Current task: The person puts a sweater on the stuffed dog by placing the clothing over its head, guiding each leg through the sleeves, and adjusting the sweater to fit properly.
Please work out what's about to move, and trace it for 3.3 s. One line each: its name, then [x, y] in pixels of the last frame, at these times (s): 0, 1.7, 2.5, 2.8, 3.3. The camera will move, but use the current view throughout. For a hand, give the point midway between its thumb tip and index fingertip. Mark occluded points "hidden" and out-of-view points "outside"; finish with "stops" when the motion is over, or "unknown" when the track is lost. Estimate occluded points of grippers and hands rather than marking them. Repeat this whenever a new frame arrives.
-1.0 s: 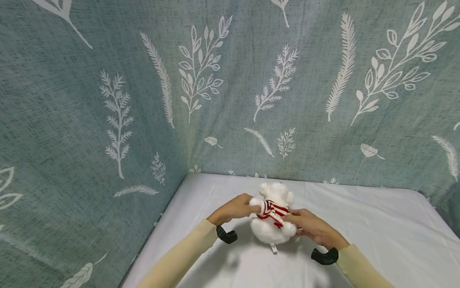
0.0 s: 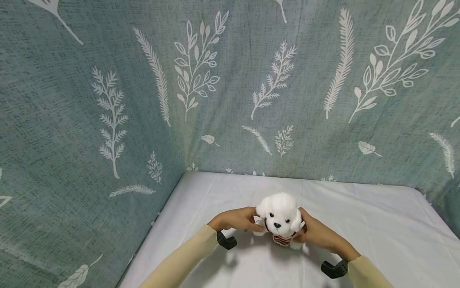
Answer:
red and white striped sweater: [281, 238] [283, 240] [284, 245] [284, 248] hidden
left hand: [261, 222] [264, 211] [268, 208] [264, 216] unknown
right hand: [284, 224] [282, 209] [281, 211] [286, 216] unknown

